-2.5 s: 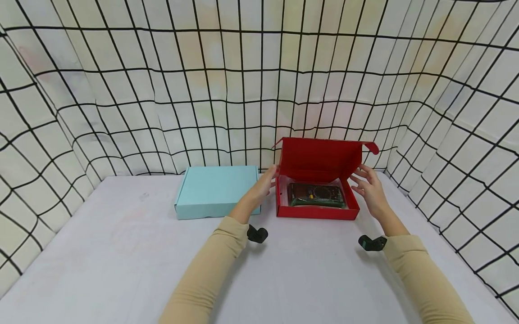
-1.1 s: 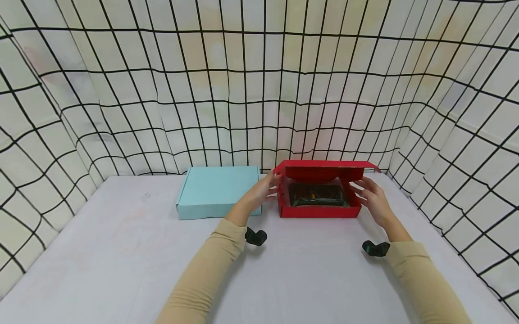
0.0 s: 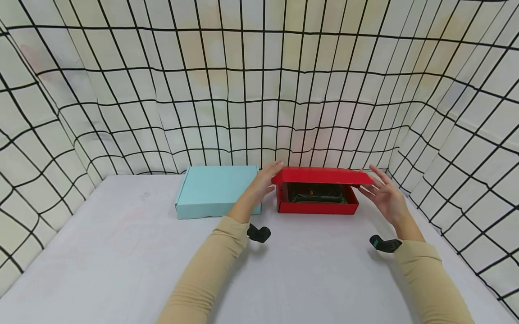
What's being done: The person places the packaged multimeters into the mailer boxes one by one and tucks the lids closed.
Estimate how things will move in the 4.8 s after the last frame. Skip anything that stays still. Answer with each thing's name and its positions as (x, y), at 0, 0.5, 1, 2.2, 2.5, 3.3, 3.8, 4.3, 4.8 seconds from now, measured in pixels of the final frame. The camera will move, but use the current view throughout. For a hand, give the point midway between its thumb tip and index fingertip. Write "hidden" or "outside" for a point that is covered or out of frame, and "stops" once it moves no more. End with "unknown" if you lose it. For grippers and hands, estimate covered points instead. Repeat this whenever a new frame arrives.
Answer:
left hand: (271, 163) (280, 176) (280, 187) (282, 199) (283, 198) stops
right hand: (362, 174) (352, 180) (346, 190) (341, 197) (341, 198) (348, 208) stops

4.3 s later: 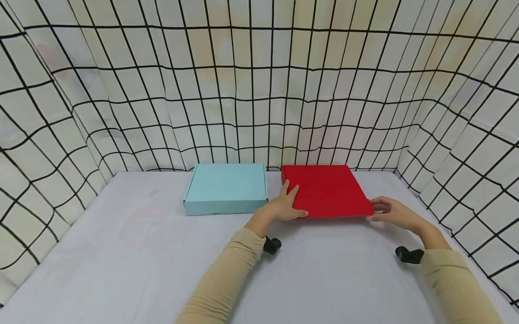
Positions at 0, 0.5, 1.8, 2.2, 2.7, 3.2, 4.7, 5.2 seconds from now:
left hand: (292, 199) (294, 198) (291, 200) (290, 200) (278, 209) (278, 211) (281, 209) (283, 202)
right hand: (355, 209) (357, 210) (348, 200) (343, 199) stops

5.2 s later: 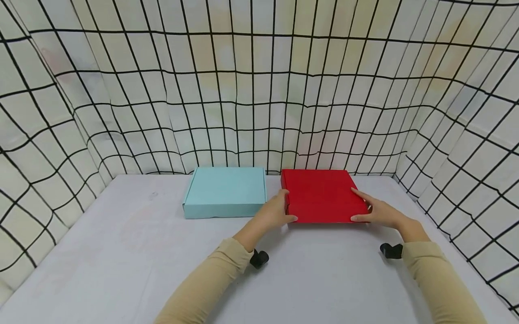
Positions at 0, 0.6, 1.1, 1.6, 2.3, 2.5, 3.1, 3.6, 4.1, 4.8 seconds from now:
left hand: (282, 205) (296, 200) unknown
right hand: (341, 202) (329, 202) (329, 203) (327, 203) (326, 203) stops

